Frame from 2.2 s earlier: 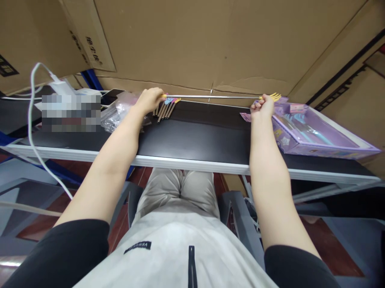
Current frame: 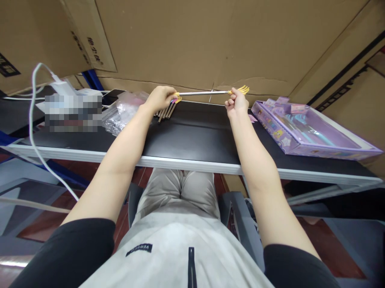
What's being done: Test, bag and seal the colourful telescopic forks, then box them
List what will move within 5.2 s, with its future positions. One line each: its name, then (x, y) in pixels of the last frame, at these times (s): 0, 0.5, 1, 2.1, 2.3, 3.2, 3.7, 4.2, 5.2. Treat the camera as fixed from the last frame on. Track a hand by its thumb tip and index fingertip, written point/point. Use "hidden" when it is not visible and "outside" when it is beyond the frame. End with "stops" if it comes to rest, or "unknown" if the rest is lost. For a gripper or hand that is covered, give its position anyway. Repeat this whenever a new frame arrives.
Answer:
yellow telescopic fork: (203, 93) (207, 95) (206, 92) (204, 97) (204, 101) (203, 101) (199, 113) (213, 114) (214, 115)
left hand: (175, 96)/(177, 99) (180, 100)/(182, 101) (169, 95)/(173, 95) (187, 103)/(185, 106) (191, 109)/(188, 112) (195, 111)/(192, 114) (199, 116)/(198, 118) (193, 119)/(197, 119) (192, 120)/(194, 122)
right hand: (230, 83)/(235, 92) (232, 88)/(236, 93) (252, 88)/(256, 94) (217, 92)/(222, 97) (207, 90)/(215, 100) (192, 105)/(196, 100) (196, 111)/(195, 104) (211, 116)/(207, 108) unknown

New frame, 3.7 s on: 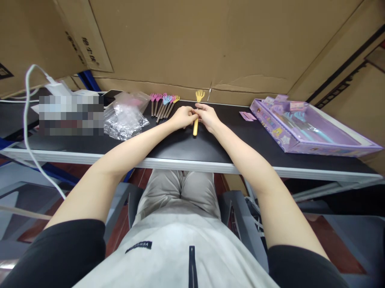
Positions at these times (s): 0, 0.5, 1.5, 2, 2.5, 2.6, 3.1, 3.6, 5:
yellow telescopic fork: (197, 113) (211, 113) stops
left hand: (197, 116)/(197, 117) (191, 119)/(195, 119) (190, 120)/(193, 122) (189, 120)/(192, 117) (189, 121)/(192, 117) (189, 121)/(192, 117) (188, 117)/(191, 114) (185, 113)/(188, 113) unknown
right hand: (194, 110)/(193, 103) (209, 115)/(206, 108) unknown

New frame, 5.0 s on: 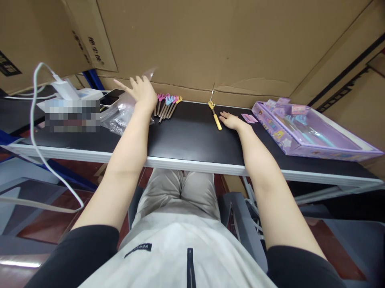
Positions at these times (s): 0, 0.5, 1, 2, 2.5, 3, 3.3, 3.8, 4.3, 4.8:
clear plastic sleeve: hidden (132, 58) (167, 95) hidden hidden (172, 109) stops
right hand: (220, 117)/(218, 113) (219, 117)/(218, 113) (219, 116)/(218, 109) (218, 118)/(217, 112) (219, 118)/(217, 113) (219, 118)/(216, 113) (219, 116)/(217, 111) (213, 117)/(215, 118) (217, 121)/(220, 118) (227, 121)/(225, 119)

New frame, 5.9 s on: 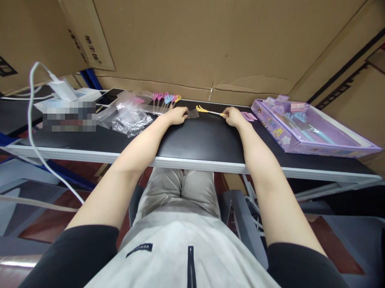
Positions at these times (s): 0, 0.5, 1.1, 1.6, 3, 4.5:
yellow telescopic fork: (214, 113) (211, 113) (211, 115) (210, 115) (209, 116) (201, 115)
left hand: (185, 116)/(188, 114) (185, 116)/(190, 112) (189, 116)/(187, 115) (189, 116)/(187, 118) (188, 113)/(189, 114) (184, 113)/(187, 105)
right hand: (223, 116)/(221, 116) (220, 116)/(217, 115) (218, 117)/(216, 117) (215, 117)/(216, 117) (215, 118)/(215, 118) (204, 118)/(206, 117)

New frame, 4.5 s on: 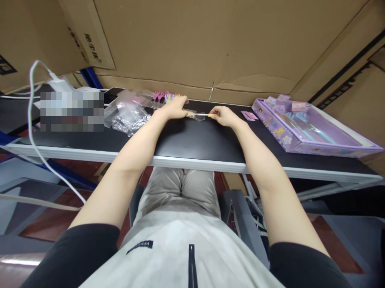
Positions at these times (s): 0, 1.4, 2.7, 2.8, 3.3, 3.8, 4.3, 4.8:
yellow telescopic fork: (202, 114) (190, 112) (182, 109) (181, 109) (179, 109) (181, 110) (179, 107) (180, 106)
clear plastic sleeve: (171, 110) (176, 109) (176, 108) (176, 108) (175, 108) (177, 109) (176, 107) (177, 105)
left hand: (185, 112)/(187, 105) (185, 112)/(187, 111) (186, 112)/(189, 110) (186, 112)/(189, 110) (184, 112)/(188, 111) (187, 112)/(192, 112) stops
right hand: (205, 118)/(207, 117) (203, 113)/(202, 112) (204, 107)/(206, 111) (204, 108)/(206, 111) (203, 114)/(204, 111) (204, 117)/(199, 112) (204, 112)/(201, 110) (201, 115)/(201, 114)

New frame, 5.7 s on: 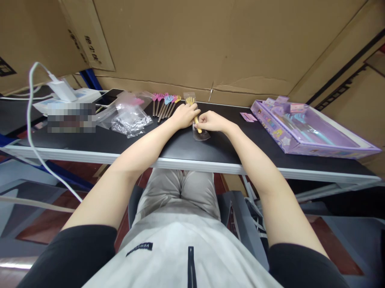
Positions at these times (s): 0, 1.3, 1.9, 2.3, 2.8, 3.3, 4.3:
yellow telescopic fork: (195, 115) (195, 117) (195, 117) (195, 117) (194, 118) (191, 118) (175, 105)
clear plastic sleeve: (196, 117) (195, 119) (195, 119) (195, 119) (192, 119) (192, 118) (178, 105)
left hand: (195, 118)/(198, 115) (182, 116)/(186, 113) (184, 114)/(183, 111) (188, 111)/(188, 112) (194, 119)/(193, 117) (190, 118)/(189, 116) (172, 105)/(173, 103)
right hand: (195, 126)/(204, 127) (209, 114)/(213, 105) (216, 115)/(218, 111) stops

